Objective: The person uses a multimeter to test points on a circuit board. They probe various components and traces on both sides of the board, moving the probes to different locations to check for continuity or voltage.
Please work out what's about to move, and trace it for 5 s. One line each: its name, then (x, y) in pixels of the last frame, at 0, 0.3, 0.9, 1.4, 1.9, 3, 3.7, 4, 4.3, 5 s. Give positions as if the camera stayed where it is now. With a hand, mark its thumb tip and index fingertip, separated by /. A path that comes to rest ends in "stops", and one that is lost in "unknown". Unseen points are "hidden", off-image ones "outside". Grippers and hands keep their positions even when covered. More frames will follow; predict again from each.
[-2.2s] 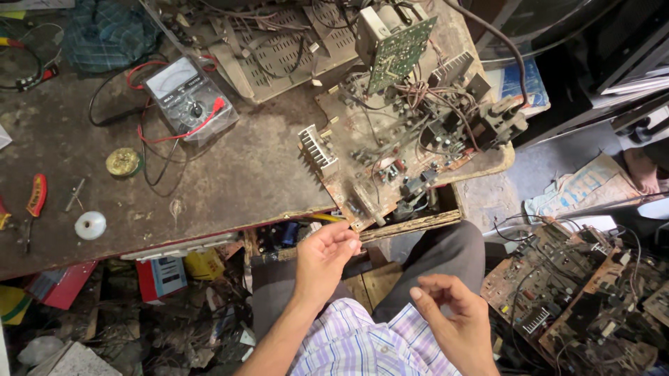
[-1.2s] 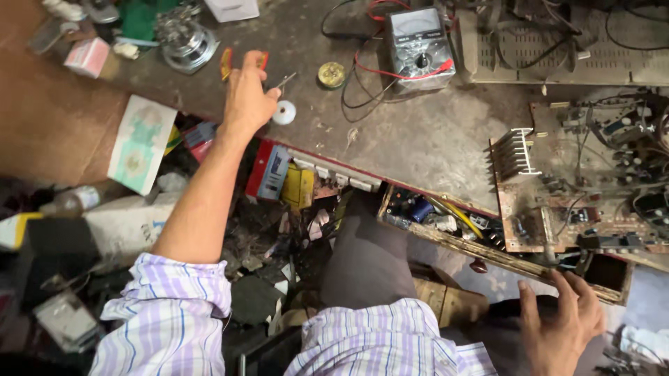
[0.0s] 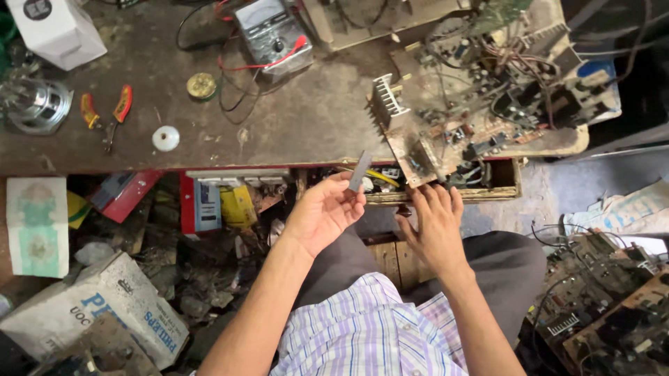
grey IC chip: (360, 171) (370, 175) (379, 179) (389, 185) (388, 190) (399, 211) (400, 211) (399, 205) (408, 213) (403, 220)
wooden tool drawer: (410, 184) (412, 183) (413, 181) (411, 180) (406, 198) stops
left hand: (341, 183)/(352, 175) (349, 186)/(363, 179) (356, 188)/(373, 185) (372, 203)/(376, 192) (372, 205)/(374, 193) (390, 223)/(391, 204) (391, 224)/(393, 208) (389, 220)/(386, 193) (386, 221)/(397, 200) (391, 223)/(384, 187)
right hand: (399, 218)/(413, 185) (399, 217)/(413, 185) (397, 216)/(412, 185) (396, 215)/(414, 184) (396, 249)/(408, 225) (412, 218)/(407, 215) (420, 218)/(412, 215) (438, 211)/(419, 212) (413, 223)/(415, 204) (411, 228)/(411, 217)

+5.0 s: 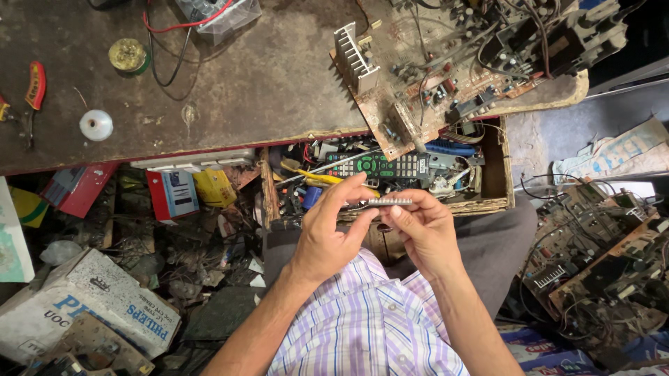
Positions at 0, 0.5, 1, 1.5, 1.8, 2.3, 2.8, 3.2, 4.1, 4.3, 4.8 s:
left hand: (373, 212)/(360, 173) (371, 212)/(358, 172) (357, 202)/(342, 170) (358, 206)/(346, 169) (357, 205)/(346, 169) (356, 204)/(345, 169) (355, 204)/(344, 171) (356, 204)/(344, 171) (368, 211)/(353, 175) (372, 209)/(356, 176) (359, 201)/(339, 170)
right hand: (397, 209)/(397, 197) (394, 210)/(395, 195) (387, 214)/(390, 189) (389, 211)/(390, 185) (387, 206)/(390, 184) (384, 205)/(387, 184) (384, 206)/(386, 185) (385, 205)/(389, 182) (384, 207)/(391, 181) (386, 204)/(393, 181) (403, 190)/(391, 185)

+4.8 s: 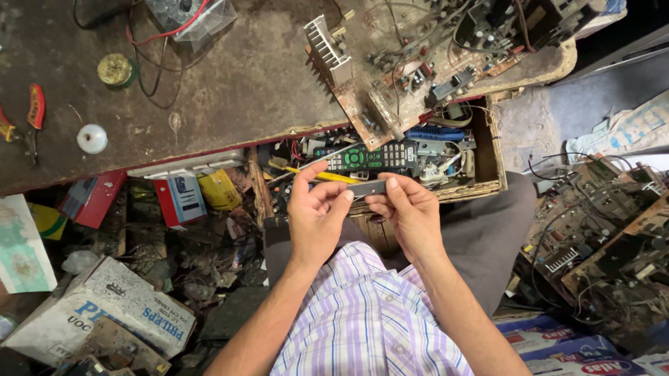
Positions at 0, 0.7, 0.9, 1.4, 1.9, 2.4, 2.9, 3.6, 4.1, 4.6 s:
grey IC chip: (367, 188) (368, 188) (366, 186) (257, 175) (68, 95) (63, 77) (50, 64) stops
large TV circuit board: (441, 47) (441, 47) (441, 47) (441, 47) (441, 47) (441, 47) (441, 47) (441, 72) (448, 74) (482, 110)
left hand: (348, 195)/(327, 166) (351, 193)/(330, 166) (349, 193)/(328, 166) (272, 181)/(247, 158) (45, 100)/(11, 96) (46, 80)/(18, 79) (273, 160)/(270, 163) (353, 156)/(360, 139) (360, 170)/(368, 148) (359, 207)/(368, 181)
right hand: (393, 181)/(381, 177) (395, 182)/(382, 175) (394, 180)/(381, 173) (403, 178)/(391, 172) (415, 181)/(406, 174) (409, 184)/(401, 175) (457, 201)/(442, 193) (613, 45)/(588, 43) (594, 82)/(596, 39) outside

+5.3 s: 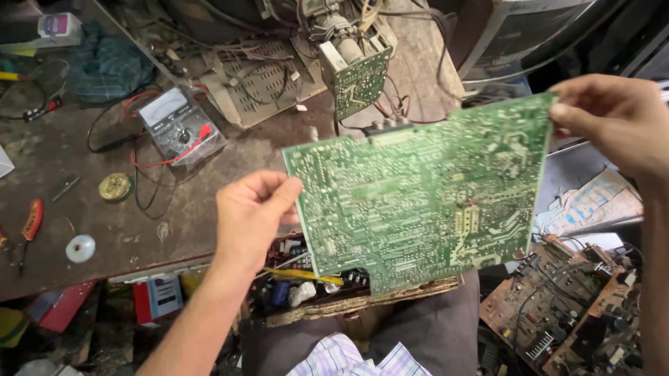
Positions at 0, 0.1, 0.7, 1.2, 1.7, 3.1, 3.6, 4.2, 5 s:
large TV circuit board: (418, 198) (404, 199) (391, 197) (394, 182) (396, 190) (382, 210) stops
analog multimeter: (181, 128) (181, 128) (181, 128) (181, 128) (181, 128) (181, 128) (181, 128) (181, 128) (222, 179)
left hand: (296, 185)/(297, 186) (284, 178)/(287, 179) (280, 175)/(286, 175) (281, 211)/(284, 204) (301, 250)/(302, 230) (219, 199)/(229, 215) (240, 190)/(238, 206) (247, 191)/(243, 203) (231, 203)/(229, 197)
right hand: (555, 110)/(549, 106) (529, 112)/(520, 108) (508, 108)/(503, 97) (547, 264)/(535, 254) (546, 262)/(526, 247) (354, 342)/(373, 334) (343, 337)/(365, 330) (344, 339)/(362, 329) (348, 333)/(363, 327)

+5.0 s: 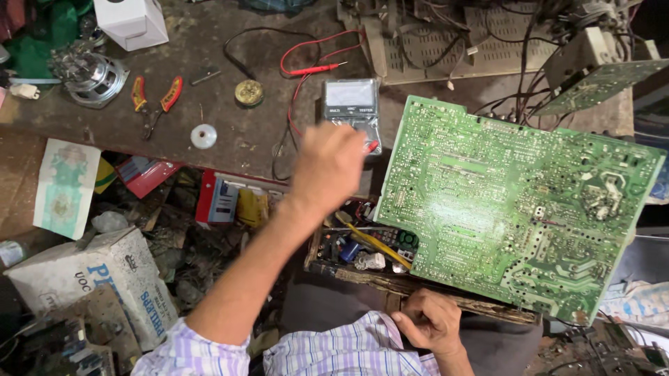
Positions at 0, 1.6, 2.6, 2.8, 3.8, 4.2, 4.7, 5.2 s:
large TV circuit board: (517, 207) (517, 207) (517, 207) (517, 207) (517, 207) (517, 207) (517, 207) (500, 196)
red test probe: (314, 70) (314, 70) (378, 68) (428, 67) outside (555, 351) (537, 328) (583, 347)
black test probe: (241, 67) hidden hidden (418, 328) (471, 287) (551, 370) (472, 298) (378, 191)
left hand: (350, 140)/(351, 135) outside unknown
right hand: (394, 309)/(411, 311) (403, 297)/(418, 306) (394, 305)/(410, 312) (455, 371)/(487, 347) outside outside/(559, 362) (536, 344)/(542, 326) (581, 347)/(582, 329)

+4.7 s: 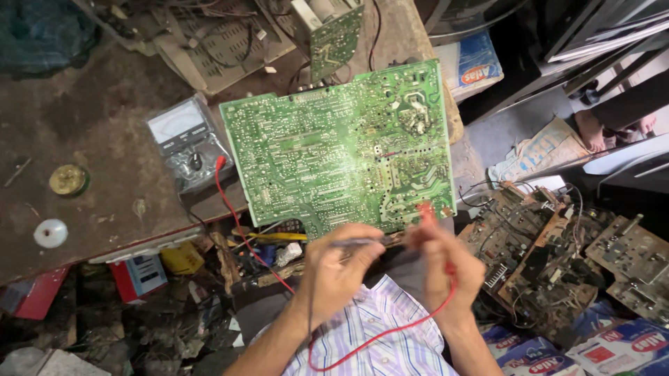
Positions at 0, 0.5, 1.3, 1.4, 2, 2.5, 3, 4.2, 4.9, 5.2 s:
red test probe: (433, 226) (476, 216) (480, 229) (491, 232) (456, 230) (428, 221) (430, 166) (406, 183) (395, 189) (395, 189)
black test probe: (355, 242) (238, 196) (230, 188) (291, 211) (351, 194) (346, 175) (345, 174) (342, 170) stops
left hand: (373, 243)/(373, 231) (253, 189)/(251, 183) (252, 177)/(245, 171) (319, 193)/(313, 187) (366, 187)/(357, 182) (361, 169)/(347, 165) (359, 169)/(346, 165) (357, 165)/(343, 162) stops
right hand: (430, 241)/(428, 225) (468, 220)/(465, 204) (473, 233)/(480, 210) (485, 235)/(489, 213) (451, 223)/(456, 212) (416, 211)/(422, 202) (411, 161)/(415, 151) (393, 173)/(395, 166) (386, 180)/(390, 175) (387, 179)/(390, 174)

